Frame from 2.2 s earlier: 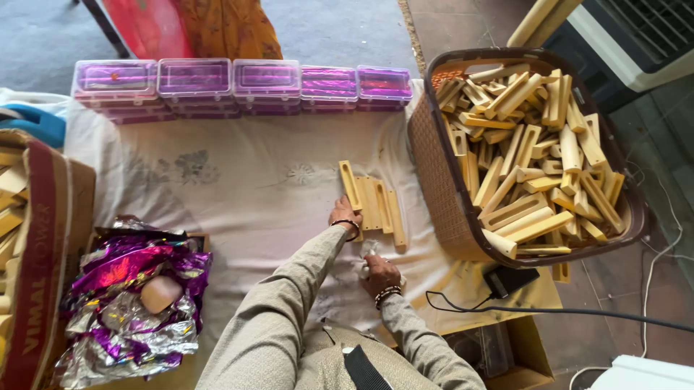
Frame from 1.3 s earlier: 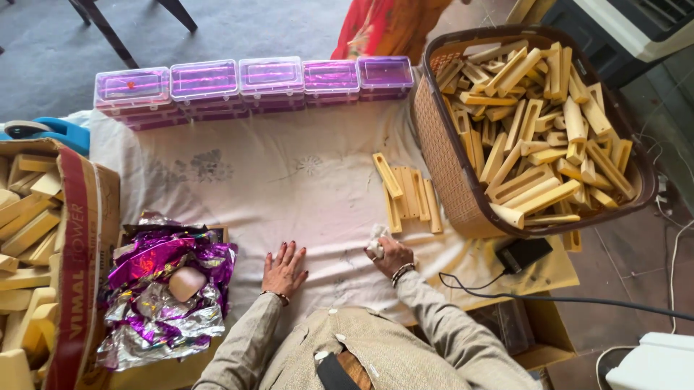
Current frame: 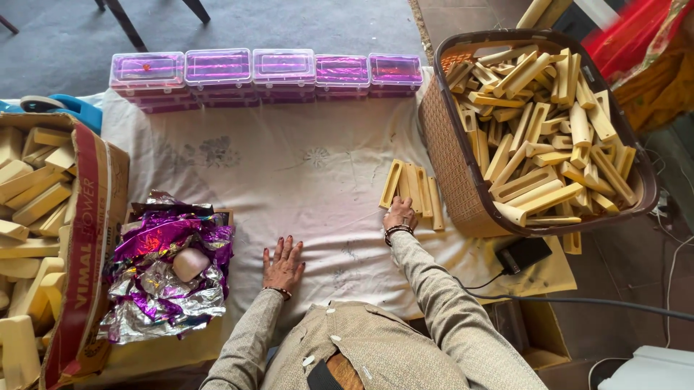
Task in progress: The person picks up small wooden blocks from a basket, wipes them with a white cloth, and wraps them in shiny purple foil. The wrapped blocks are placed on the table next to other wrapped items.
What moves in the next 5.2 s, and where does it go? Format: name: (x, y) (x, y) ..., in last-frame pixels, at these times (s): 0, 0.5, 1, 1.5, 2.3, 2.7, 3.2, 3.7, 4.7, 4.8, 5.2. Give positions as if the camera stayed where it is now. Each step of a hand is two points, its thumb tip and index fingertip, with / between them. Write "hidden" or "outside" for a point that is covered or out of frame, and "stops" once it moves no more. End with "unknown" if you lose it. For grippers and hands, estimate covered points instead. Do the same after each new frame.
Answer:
slotted wooden block: (390, 184) (349, 199) (350, 194) (294, 214) (328, 228) (327, 231) (327, 242) (345, 220) (341, 234) (338, 232) (325, 231)
slotted wooden block: (403, 185) (339, 237) (352, 240) (346, 232) (329, 235) (329, 237) (329, 255) (344, 232) (341, 241) (338, 239) (326, 238)
white cloth: hidden (403, 252) (424, 228) (437, 236) stops
left hand: (303, 264)/(300, 241) (319, 241)/(313, 217) (334, 214)/(334, 196) (290, 233)/(292, 224) (306, 241)/(305, 212) (300, 225)/(302, 225) (318, 254)/(311, 239) (313, 248)/(310, 229) (323, 247)/(318, 221) (320, 248)/(314, 222) (314, 238)/(304, 219)
right hand: (388, 215)/(397, 201) (358, 260)/(350, 241) (434, 244)/(436, 220) (370, 241)/(367, 229) (357, 229)/(353, 218) (353, 220)/(351, 220) (340, 253)/(339, 231) (361, 234)/(364, 216) (365, 245)/(358, 228) (366, 238)/(355, 224) (349, 235)/(340, 221)

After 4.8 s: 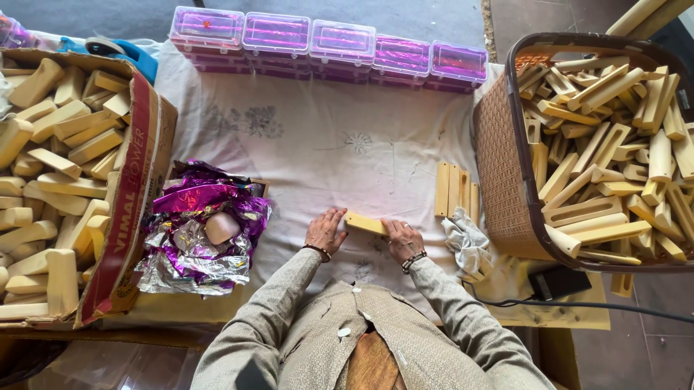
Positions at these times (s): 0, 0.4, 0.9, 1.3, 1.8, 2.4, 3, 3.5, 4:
slotted wooden block: (365, 222) (352, 218) (361, 222) (362, 218) (362, 223) (366, 219) stops
rounded pink stone: (221, 227) (221, 227) (221, 227) (221, 227) (221, 227) (219, 232) (210, 226) (176, 233) (190, 227)
left hand: (345, 235)/(343, 208) (341, 224)/(333, 203) (352, 233)/(347, 216) (351, 225)/(349, 209) (349, 230)/(347, 209) (236, 234)/(208, 220) (218, 225)/(204, 218) (151, 232)/(183, 222) (166, 223)/(195, 219)
right hand: (392, 233)/(384, 217) (375, 227)/(369, 211) (375, 237)/(374, 216) (383, 228)/(375, 212) (378, 236)/(377, 213) (312, 213)/(314, 206) (235, 244)/(233, 223) (238, 241)/(242, 236) (261, 207)/(263, 209)

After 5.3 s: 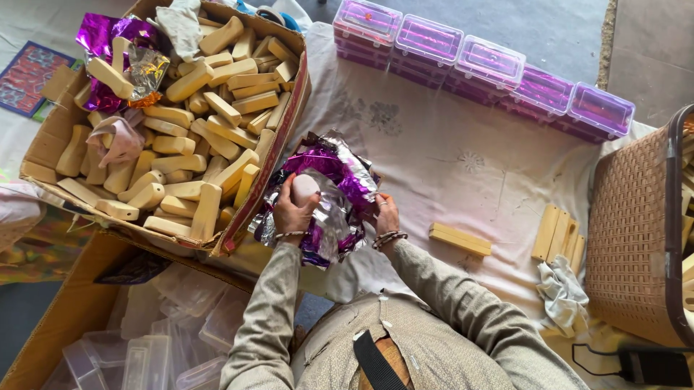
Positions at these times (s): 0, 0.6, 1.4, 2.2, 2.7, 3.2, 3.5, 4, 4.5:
rounded pink stone: (305, 190) (313, 195) (328, 202) stops
purple and silver foil sheet: (347, 190) (404, 204) (456, 243) (462, 237) (487, 217) (480, 206) (484, 202) (475, 192) (463, 203)
left hand: (319, 195)/(296, 174) (331, 200)/(315, 176) (457, 221)/(456, 215) (449, 205)/(446, 200) (429, 190)/(424, 184) (457, 212)/(425, 182) (456, 191)/(460, 187) (438, 193)/(439, 191) (424, 196)/(402, 168)
right hand: (380, 196)/(374, 194) (434, 215)/(429, 213) (478, 244)/(475, 237) (506, 253)/(501, 241) (540, 223)/(542, 214) (529, 208)/(525, 202) (541, 204)/(526, 204) (502, 217)/(501, 212) (500, 229)/(506, 221)

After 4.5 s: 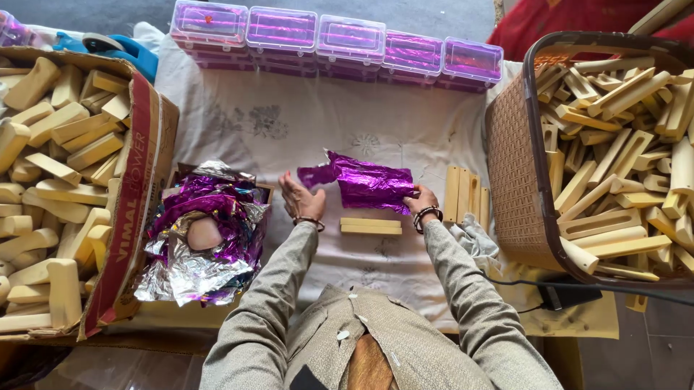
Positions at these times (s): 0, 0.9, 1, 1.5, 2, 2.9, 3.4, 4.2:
slotted wooden block: (371, 223) (371, 223) (371, 223) (371, 223) (371, 223) (371, 223) (371, 222) (407, 207)
slotted wooden block: (371, 231) (371, 231) (371, 231) (371, 231) (371, 231) (371, 231) (370, 229) (403, 214)
purple and silver foil sheet: (367, 183) (374, 177) (373, 178) (374, 179) (376, 182) (377, 170) (266, 106) (331, 176)
left hand: (317, 191)/(286, 171) (370, 192)/(369, 166) (370, 191)/(369, 165) (370, 193)/(368, 167) (388, 180)/(388, 160) (347, 159)/(342, 156) (323, 108)/(316, 103) (349, 209)/(363, 201)
right hand: (405, 199)/(410, 189) (393, 190)/(399, 169) (390, 181)/(400, 161) (394, 180)/(403, 157) (397, 181)/(408, 159) (394, 184)/(404, 167) (381, 237)/(380, 212) (414, 228)/(422, 213)

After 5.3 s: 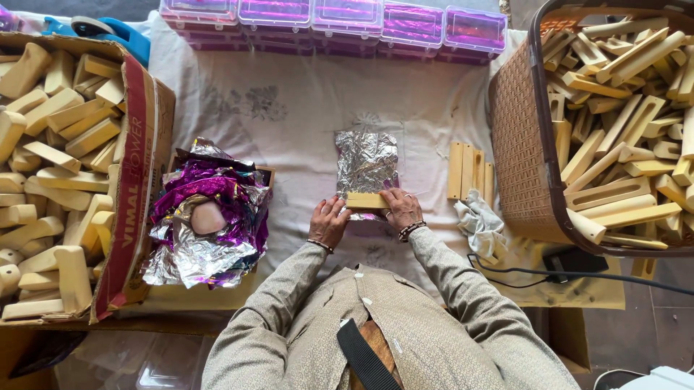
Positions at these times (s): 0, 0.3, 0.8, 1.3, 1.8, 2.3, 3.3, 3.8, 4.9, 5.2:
left hand: (348, 216)/(348, 209) (351, 206)/(343, 205) (363, 209)/(366, 201) (364, 191)/(369, 178) (364, 193)/(368, 179) (362, 178)/(364, 170) (355, 185)/(363, 170) (350, 190)/(361, 174) (354, 197)/(354, 181) (354, 181)/(355, 174)
right hand: (386, 210)/(382, 191) (374, 217)/(378, 187) (388, 201)/(378, 190) (398, 183)/(398, 180) (390, 190)/(384, 179) (387, 176)/(384, 173) (419, 169)/(419, 162) (385, 193)/(372, 172) (383, 198)/(380, 185) (384, 186)/(379, 178)

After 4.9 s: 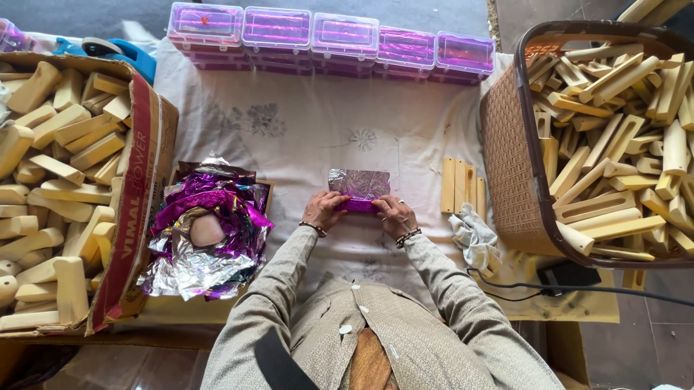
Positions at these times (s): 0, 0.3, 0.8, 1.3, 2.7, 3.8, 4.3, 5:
purple and silver foil sheet: (359, 191) (360, 192) (358, 190) (362, 187) (360, 195) (363, 208) (365, 201) (359, 199)
left hand: (348, 213)/(348, 197) (348, 198)/(349, 190) (350, 202)/(349, 191) (346, 188)/(346, 180) (344, 188)/(339, 167) (344, 175)/(338, 176) (358, 202)/(364, 193) (363, 194)/(352, 190)
right hand: (377, 214)/(374, 201) (378, 202)/(373, 194) (371, 205)/(370, 191) (378, 188)/(373, 182) (380, 207)/(375, 193) (386, 221)/(386, 203) (387, 213)/(376, 210) (373, 223)/(375, 196)

